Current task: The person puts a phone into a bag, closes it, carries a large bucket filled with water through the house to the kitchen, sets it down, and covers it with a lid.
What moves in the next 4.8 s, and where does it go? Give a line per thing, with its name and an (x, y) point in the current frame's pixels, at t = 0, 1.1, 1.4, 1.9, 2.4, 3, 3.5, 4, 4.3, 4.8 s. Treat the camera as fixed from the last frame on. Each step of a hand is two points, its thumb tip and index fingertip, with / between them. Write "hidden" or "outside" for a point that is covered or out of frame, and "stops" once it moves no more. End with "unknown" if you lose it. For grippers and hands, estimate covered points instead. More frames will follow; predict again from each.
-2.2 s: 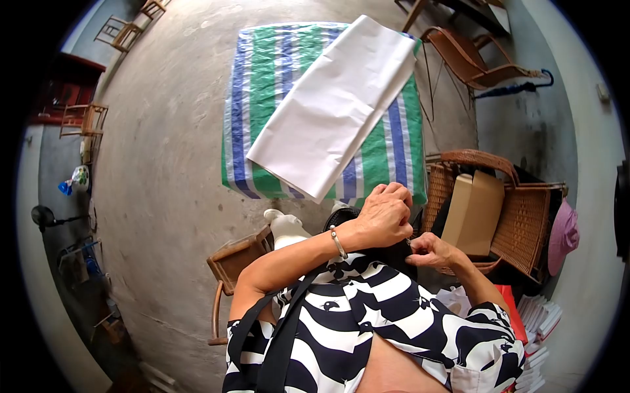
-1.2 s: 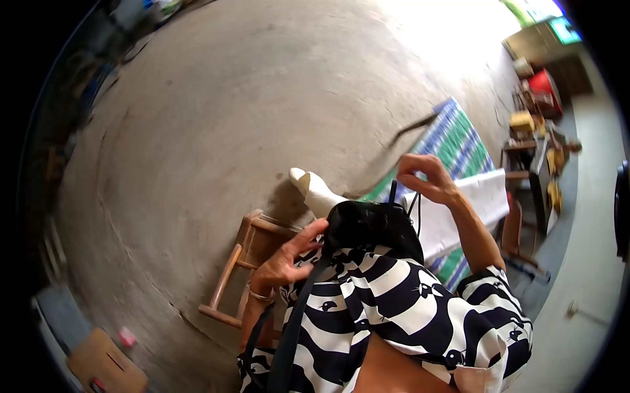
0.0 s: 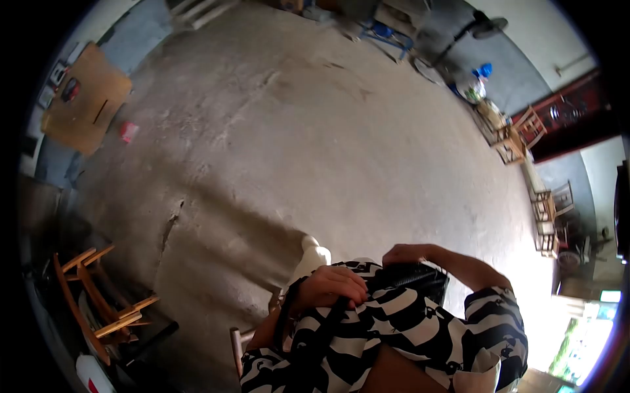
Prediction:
left hand: (358, 307)/(358, 300) (173, 49)/(174, 48) (166, 26)/(168, 25) outside outside outside outside outside outside outside
right hand: (386, 263)/(390, 271) (213, 74)/(210, 79) (196, 54)/(196, 60) (206, 19)/(207, 22) (200, 1)/(201, 2) outside outside unknown

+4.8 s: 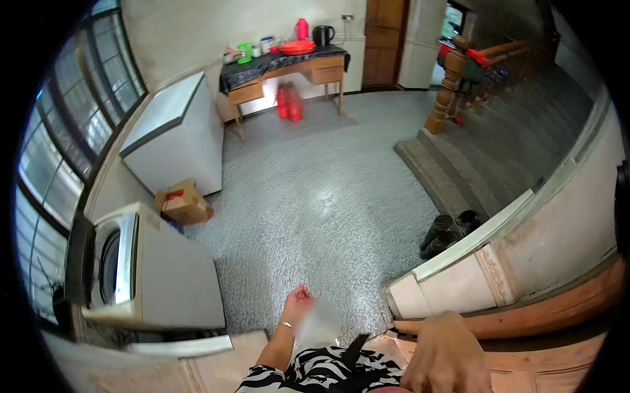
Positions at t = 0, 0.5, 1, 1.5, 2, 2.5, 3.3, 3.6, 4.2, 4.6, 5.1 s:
left hand: (302, 286)/(303, 289) (323, 190)/(324, 189) (322, 138)/(322, 137) (352, 67)/(352, 67) (349, 87)/(349, 87) (388, 68)/(388, 67) (421, 67)/(420, 66) (443, 65)/(442, 65) (462, 72)/(461, 71) (476, 76)/(476, 76) (491, 76)/(491, 76)
right hand: outside (407, 94)/(347, 55) (343, 49)/(339, 46) (381, 88)/(379, 89) (390, 89)/(389, 89) (404, 80)/(404, 80) (431, 74)/(431, 75) (441, 75)/(441, 76) (462, 80)/(462, 81) (472, 82)/(472, 83) (492, 90)/(492, 90)

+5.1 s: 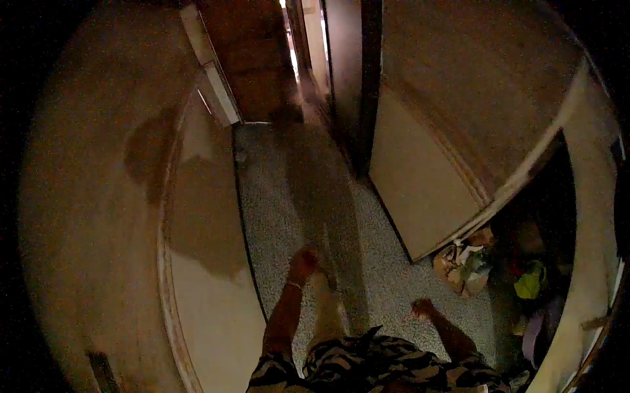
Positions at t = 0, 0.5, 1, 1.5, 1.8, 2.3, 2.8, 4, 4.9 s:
dark reddish-brown wooden door: (254, 59) (254, 59) (254, 59) (249, 36) (234, 40) (201, 80) (175, 145) stops
left hand: (304, 246)/(308, 252) (286, 97)/(289, 99) (281, 54)/(286, 51) (291, 58)/(290, 52) (281, 66)/(281, 64) (243, 99)/(240, 104) (214, 120)/(214, 126) (239, 95)/(240, 99) (246, 102)/(244, 107)
right hand: (411, 310)/(410, 310) (365, 167)/(358, 174) (337, 115)/(332, 117) (316, 83)/(314, 86) (310, 76)/(310, 79) (294, 84)/(293, 87) (282, 89)/(280, 91) (276, 89)/(278, 91) (280, 91)/(283, 94)

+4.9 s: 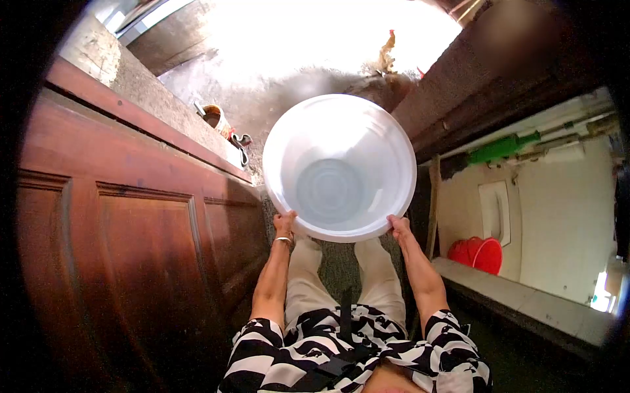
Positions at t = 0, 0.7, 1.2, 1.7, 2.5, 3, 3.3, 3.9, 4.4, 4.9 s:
large white plastic bucket: (339, 169) (347, 249) (351, 299) (359, 341) (364, 382) (360, 383) (359, 384) (361, 385) outside outside
left hand: (295, 212)/(285, 211) (293, 305)/(299, 295) (302, 345)/(308, 335) (317, 384)/(324, 375) outside outside outside outside outside outside
right hand: (388, 216)/(390, 217) (396, 286)/(396, 284) (398, 331)/(399, 329) (401, 361)/(402, 359) outside outside outside (397, 390)/(398, 391) outside outside

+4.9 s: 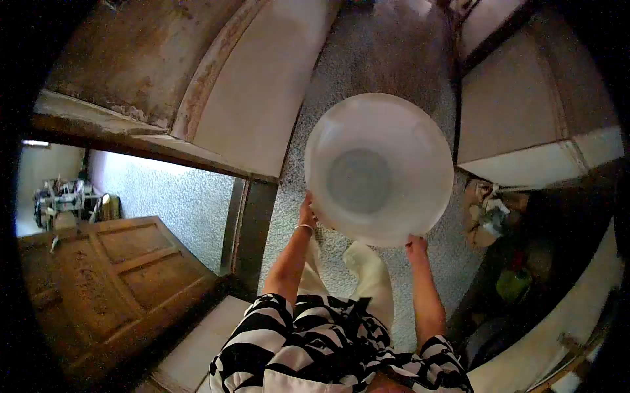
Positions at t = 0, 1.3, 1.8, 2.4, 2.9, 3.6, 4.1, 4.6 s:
large white plastic bucket: (378, 170) (319, 221) (318, 222) (292, 235) (257, 242) (217, 243) (180, 234) (166, 213)
left hand: (306, 192)/(315, 195) (260, 197)/(262, 192) (275, 178)/(276, 171) (243, 208)/(250, 199) (212, 214)/(216, 206) (182, 209)/(190, 202) (160, 196)/(167, 193) (150, 172)/(154, 172)
right hand: (410, 233)/(412, 232) (291, 282)/(293, 283) (273, 264)/(278, 265) (257, 284)/(264, 283) (224, 284)/(229, 287) (190, 276)/(194, 277) (156, 256)/(161, 258) (142, 225)/(146, 228)

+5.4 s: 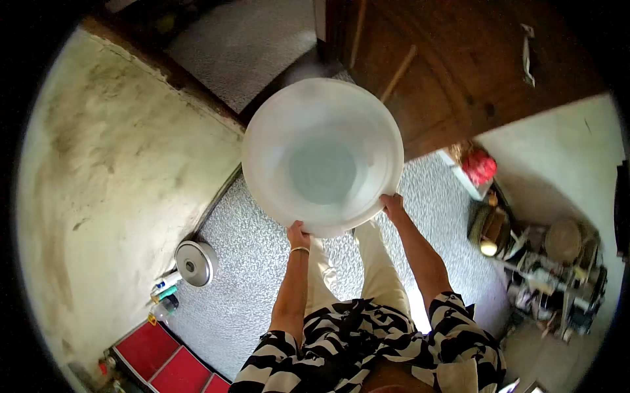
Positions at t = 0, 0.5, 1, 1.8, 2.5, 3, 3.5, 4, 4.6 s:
large white plastic bucket: (323, 158) (338, 207) (356, 258) (380, 319) (419, 354) (442, 363) (445, 364) (447, 365) (448, 369)
left hand: (301, 223)/(299, 221) (302, 262)/(303, 260) (313, 299)/(314, 297) (341, 347)/(340, 342) (376, 373)/(376, 369) (406, 382)/(406, 380) (412, 388)/(413, 386) (461, 339)/(458, 328) (458, 349)/(451, 339)
right hand: (380, 199)/(382, 196) (385, 253)/(387, 249) (391, 300)/(392, 296) (404, 352)/(404, 348) (422, 380)/(422, 377) (438, 387)/(438, 384) (446, 383)/(447, 380) (439, 385)/(436, 386) (436, 388)/(438, 386)

